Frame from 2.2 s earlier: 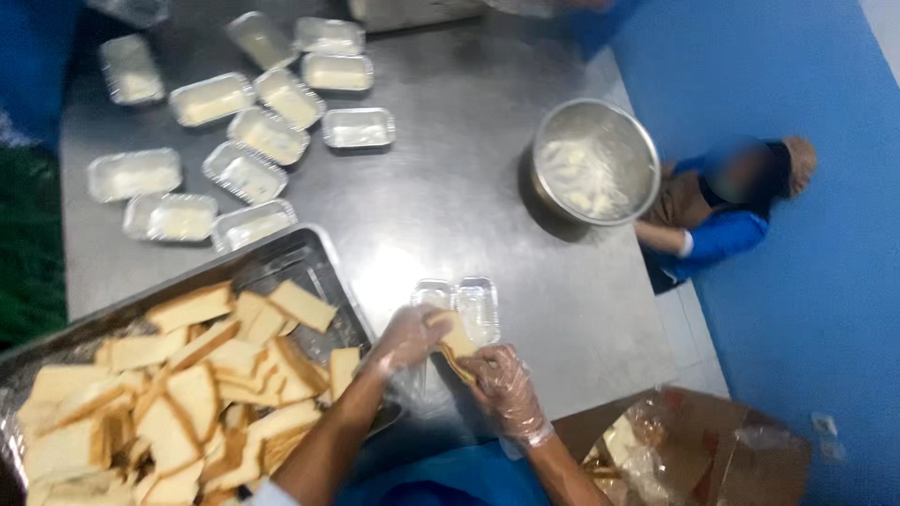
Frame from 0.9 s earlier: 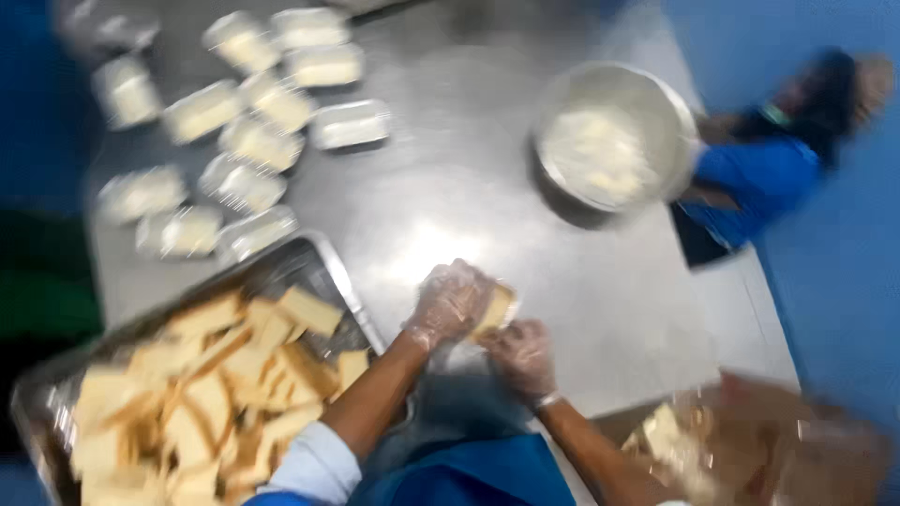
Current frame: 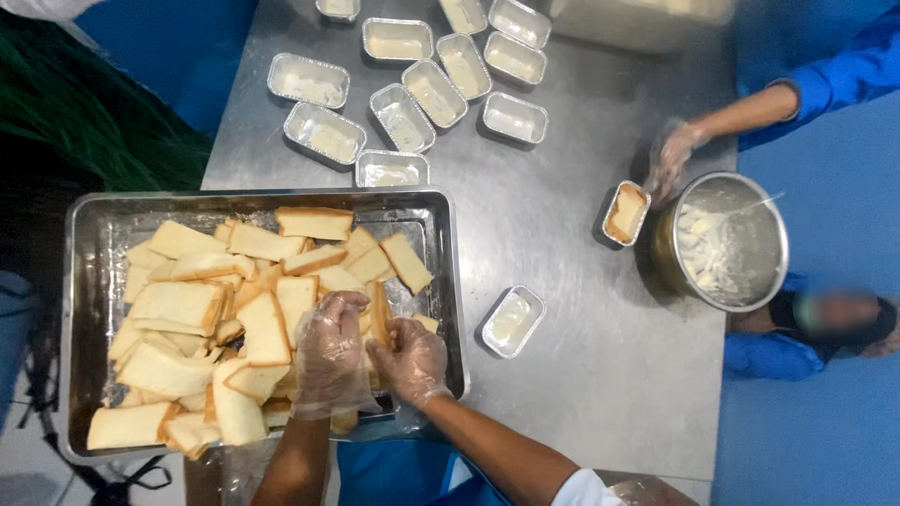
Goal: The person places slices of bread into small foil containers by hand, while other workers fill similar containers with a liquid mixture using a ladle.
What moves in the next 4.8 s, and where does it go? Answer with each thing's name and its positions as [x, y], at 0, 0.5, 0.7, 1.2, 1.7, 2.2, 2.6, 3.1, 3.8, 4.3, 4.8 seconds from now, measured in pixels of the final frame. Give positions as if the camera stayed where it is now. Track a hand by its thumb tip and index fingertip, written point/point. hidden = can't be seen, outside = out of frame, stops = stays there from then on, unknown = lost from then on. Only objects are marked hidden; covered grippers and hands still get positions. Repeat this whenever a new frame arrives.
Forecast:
small foil container: [513, 320] [513, 320] [513, 320] [513, 320] [567, 342] [619, 332] [820, 208] outside stops
small foil container: hidden hidden hidden hidden hidden hidden [546, 189] [550, 195] [506, 219] stops
slice of white bread: [378, 318] [455, 339] [506, 351] [562, 361] [592, 341] [588, 330] [669, 223] [683, 141] [683, 141] hidden hidden
slice of white bread: hidden hidden hidden hidden hidden hidden hidden hidden [368, 266] [407, 264] [459, 236]
left hand: [350, 308]/[362, 302] [441, 308]/[441, 283] [507, 327]/[505, 312] [566, 342]/[548, 342] [585, 327]/[581, 315] [573, 309]/[566, 307] [567, 339]/[560, 325] [494, 327]/[481, 322] [364, 277]/[371, 262] [402, 261]/[416, 261] [441, 245]/[452, 242]
right hand: [369, 346]/[388, 329] [462, 367]/[464, 353] [504, 379]/[503, 366] [532, 394]/[522, 383] [569, 369]/[582, 362] [559, 370]/[568, 347] [633, 274]/[643, 250] [572, 204]/[587, 174] [418, 270]/[422, 234] [440, 288]/[426, 266] [465, 292]/[469, 252]

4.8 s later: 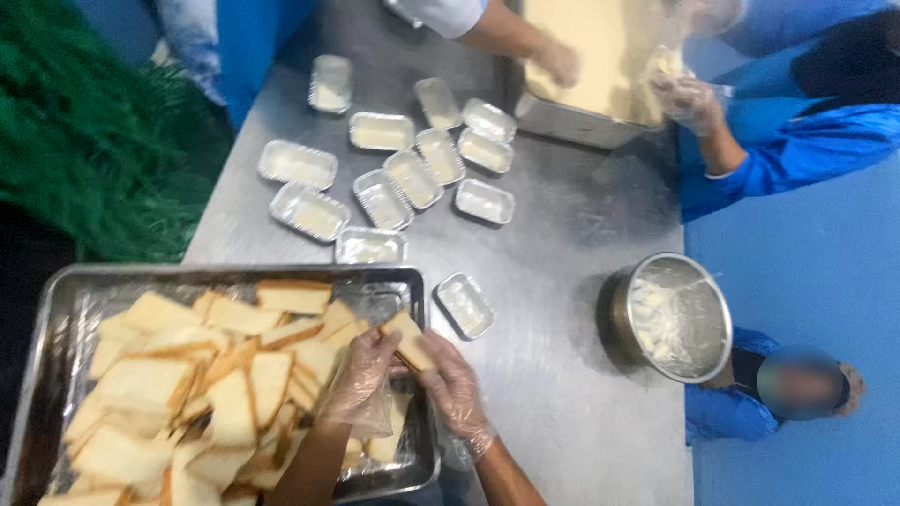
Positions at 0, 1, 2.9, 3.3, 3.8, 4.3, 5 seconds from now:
small foil container: [464, 305] [520, 300] [666, 188] [666, 188] [666, 188] hidden hidden
small foil container: [440, 156] [440, 156] [440, 156] [440, 156] [440, 156] [440, 156] [510, 333]
small foil container: [412, 179] [412, 179] [474, 373] stops
slice of white bread: [408, 342] [551, 284] [666, 189] hidden hidden hidden hidden
slice of white bread: hidden hidden hidden hidden [575, 356] [650, 372] [584, 324]
left hand: [398, 332]/[410, 327] [484, 283]/[484, 277] [446, 314]/[453, 307] [341, 371]/[340, 352] [481, 316]/[492, 306] [547, 349]/[548, 357] [507, 306]/[503, 300]
right hand: [420, 379]/[427, 337] [502, 338]/[510, 324] [484, 405]/[483, 396] [360, 371]/[366, 361] [534, 341]/[537, 339] [551, 371]/[544, 367] [535, 353]/[533, 345]

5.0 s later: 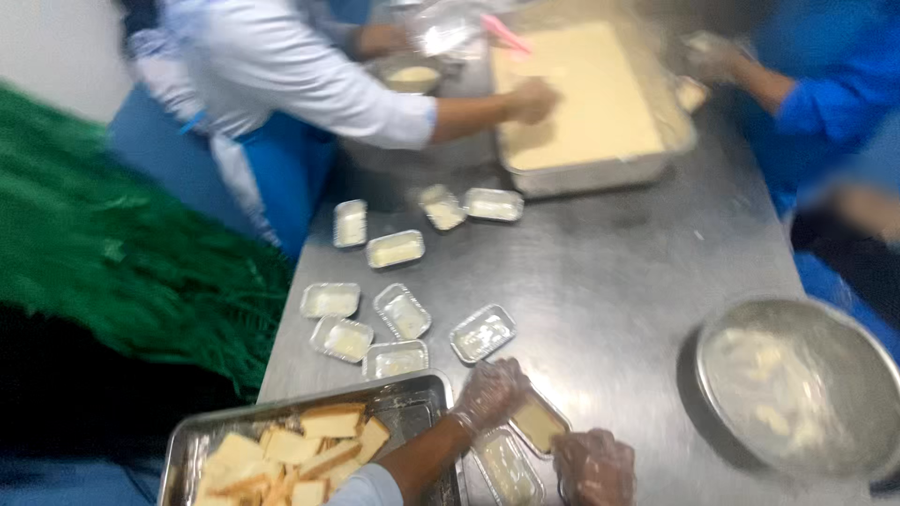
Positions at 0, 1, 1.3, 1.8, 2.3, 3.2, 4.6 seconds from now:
small foil container: [536, 422] [409, 377] [409, 377] [409, 377] hidden hidden hidden
small foil container: [506, 467] [506, 467] [506, 467] [524, 462] [529, 461] [627, 279] [627, 279]
slice of white bread: [536, 420] [409, 377] [409, 377] [409, 377] hidden hidden hidden
slice of white bread: hidden [379, 496] outside [535, 454] [531, 461] [627, 279] [627, 279]
left hand: [517, 393]/[512, 386] outside/[252, 503] outside/[294, 503] [503, 458]/[503, 434] [496, 460]/[496, 441] outside/[377, 502] outside/[621, 501]
right hand: [554, 447]/[552, 438] outside outside [514, 479]/[527, 467] [527, 491]/[536, 499] outside outside

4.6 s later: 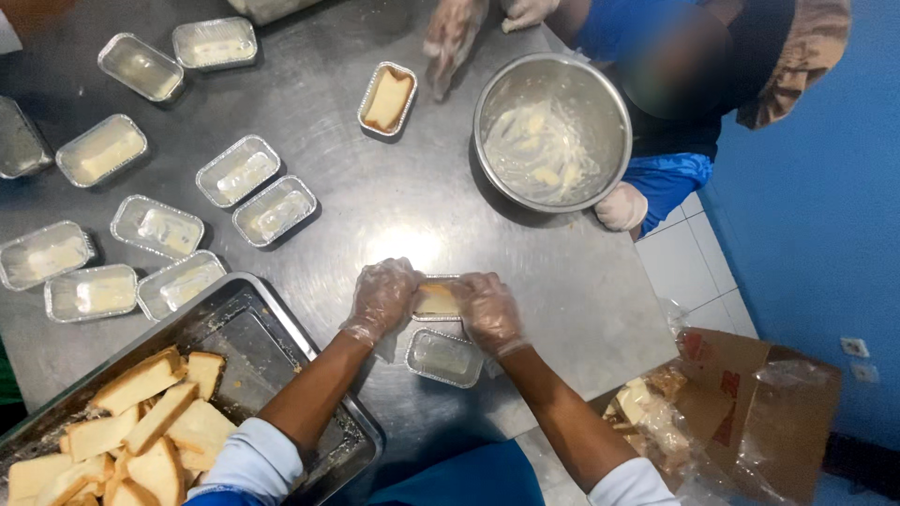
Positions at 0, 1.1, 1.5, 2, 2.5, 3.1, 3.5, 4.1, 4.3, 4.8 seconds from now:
small foil container: [437, 298] [340, 142] [340, 142] [340, 142] [340, 142] [340, 142] [340, 142] hidden hidden hidden
small foil container: [444, 358] [444, 358] [444, 358] [444, 358] [444, 358] [429, 363] [436, 321] [415, 111] stops
small foil container: [274, 211] [274, 211] [274, 211] [274, 211] [274, 211] [274, 211] [274, 211] [274, 211] [288, 211] [353, 251]
small foil container: [238, 170] [238, 170] [238, 170] [238, 170] [238, 170] [238, 170] [238, 170] [244, 178] [249, 176] [323, 215]
small foil container: hidden hidden hidden hidden hidden [215, 133] [215, 133] [215, 133] [219, 122] [305, 162]
small foil container: [156, 226] [156, 226] [156, 226] [156, 226] [156, 226] [156, 226] [156, 226] [156, 226] [168, 214] [181, 204]
small foil container: [181, 284] [181, 284] [181, 284] [181, 284] [181, 284] [181, 284] [181, 284] [181, 284] [181, 284] [218, 247]
slice of white bread: [437, 298] [340, 144] [340, 144] [340, 144] [340, 144] [340, 144] [340, 144] hidden hidden hidden
slice of white bread: hidden outside outside [235, 484] [422, 370] [426, 369] [431, 320] [415, 111] stops
left hand: [424, 295]/[422, 284] [152, 488]/[149, 487] outside [187, 492]/[217, 495] [406, 363]/[407, 356] [402, 357]/[396, 358] [386, 341]/[373, 327] [113, 187]/[116, 192] [111, 224]/[126, 214] [171, 224]/[173, 220]
right hand: [453, 296]/[450, 291] [248, 449]/[249, 435] outside/[210, 486] [284, 470]/[249, 447] [438, 397]/[429, 366] [440, 397]/[440, 383] [449, 341]/[447, 328] [244, 183]/[221, 154] [226, 187]/[193, 139] [301, 234]/[285, 183]

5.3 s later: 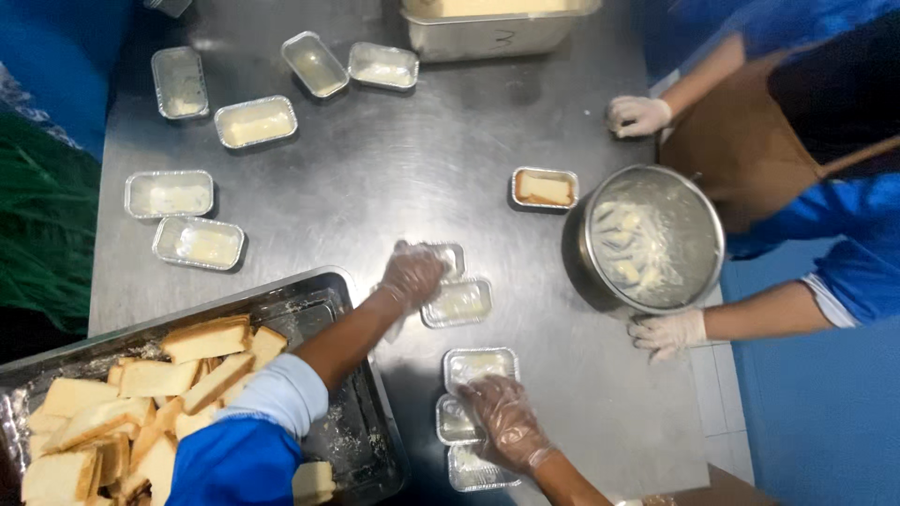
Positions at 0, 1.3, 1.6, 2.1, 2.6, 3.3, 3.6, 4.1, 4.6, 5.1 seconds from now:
small foil container: [482, 465] [486, 493] [486, 493] [486, 493] [486, 493] [486, 493] [486, 493] [486, 493] [486, 493] outside
small foil container: [468, 417] [471, 420] [471, 420] [465, 433] [473, 435] [480, 441] stops
small foil container: [433, 261] [453, 295] stops
small foil container: [456, 302] [479, 338] stops
slice of white bread: hidden [371, 482] [478, 437] [467, 436] [475, 438] stops
slice of white bread: hidden hidden hidden hidden hidden outside outside [397, 492] outside outside
left hand: [435, 279]/[435, 273] outside/[385, 452] [461, 421]/[468, 419] [458, 436]/[455, 425] [446, 453]/[448, 440] outside outside outside/[375, 504] outside outside
right hand: [470, 449]/[462, 383] [399, 497]/[382, 459] [499, 463]/[494, 431] [482, 454]/[480, 438] [491, 462]/[494, 454] outside outside outside/[389, 489] outside outside

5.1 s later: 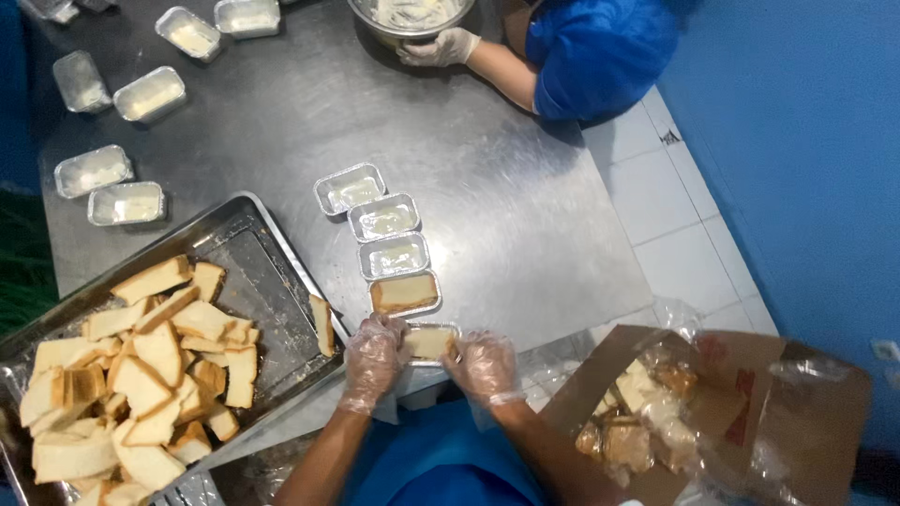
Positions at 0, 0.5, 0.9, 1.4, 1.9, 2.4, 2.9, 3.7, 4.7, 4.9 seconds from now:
small foil container: [429, 344] [431, 325] [502, 282] [453, 104] [453, 104] [453, 104] hidden hidden hidden hidden
small foil container: [404, 294] [404, 294] [415, 290] [490, 284] [518, 181] stops
small foil container: [394, 256] [394, 256] [394, 256] [394, 256] [394, 256] [394, 256] [394, 256] [394, 256] [421, 249] [422, 249]
slice of white bread: [404, 294] [404, 294] [415, 290] [489, 284] [518, 181] stops
slice of white bread: [429, 343] [428, 324] [501, 280] [455, 105] [455, 105] [455, 105] hidden hidden hidden hidden
slice of white bread: hidden hidden hidden hidden hidden [167, 325] [197, 315] [389, 229] [413, 243] [414, 244]
left hand: [413, 347]/[401, 332] [414, 350]/[412, 342] [402, 323]/[387, 300] [442, 310]/[430, 296] [232, 370]/[223, 366] [241, 376]/[230, 379] [230, 353]/[238, 345] [375, 235]/[381, 233] [399, 230]/[379, 233] [393, 229]/[380, 229]
right hand: [446, 354]/[458, 348] [449, 354]/[445, 314] [505, 302]/[517, 276] [479, 325]/[468, 284] [331, 319]/[320, 313] [161, 335]/[177, 316] [210, 324]/[215, 316] [406, 245]/[395, 230] [426, 273]/[428, 249] [434, 273]/[430, 254]

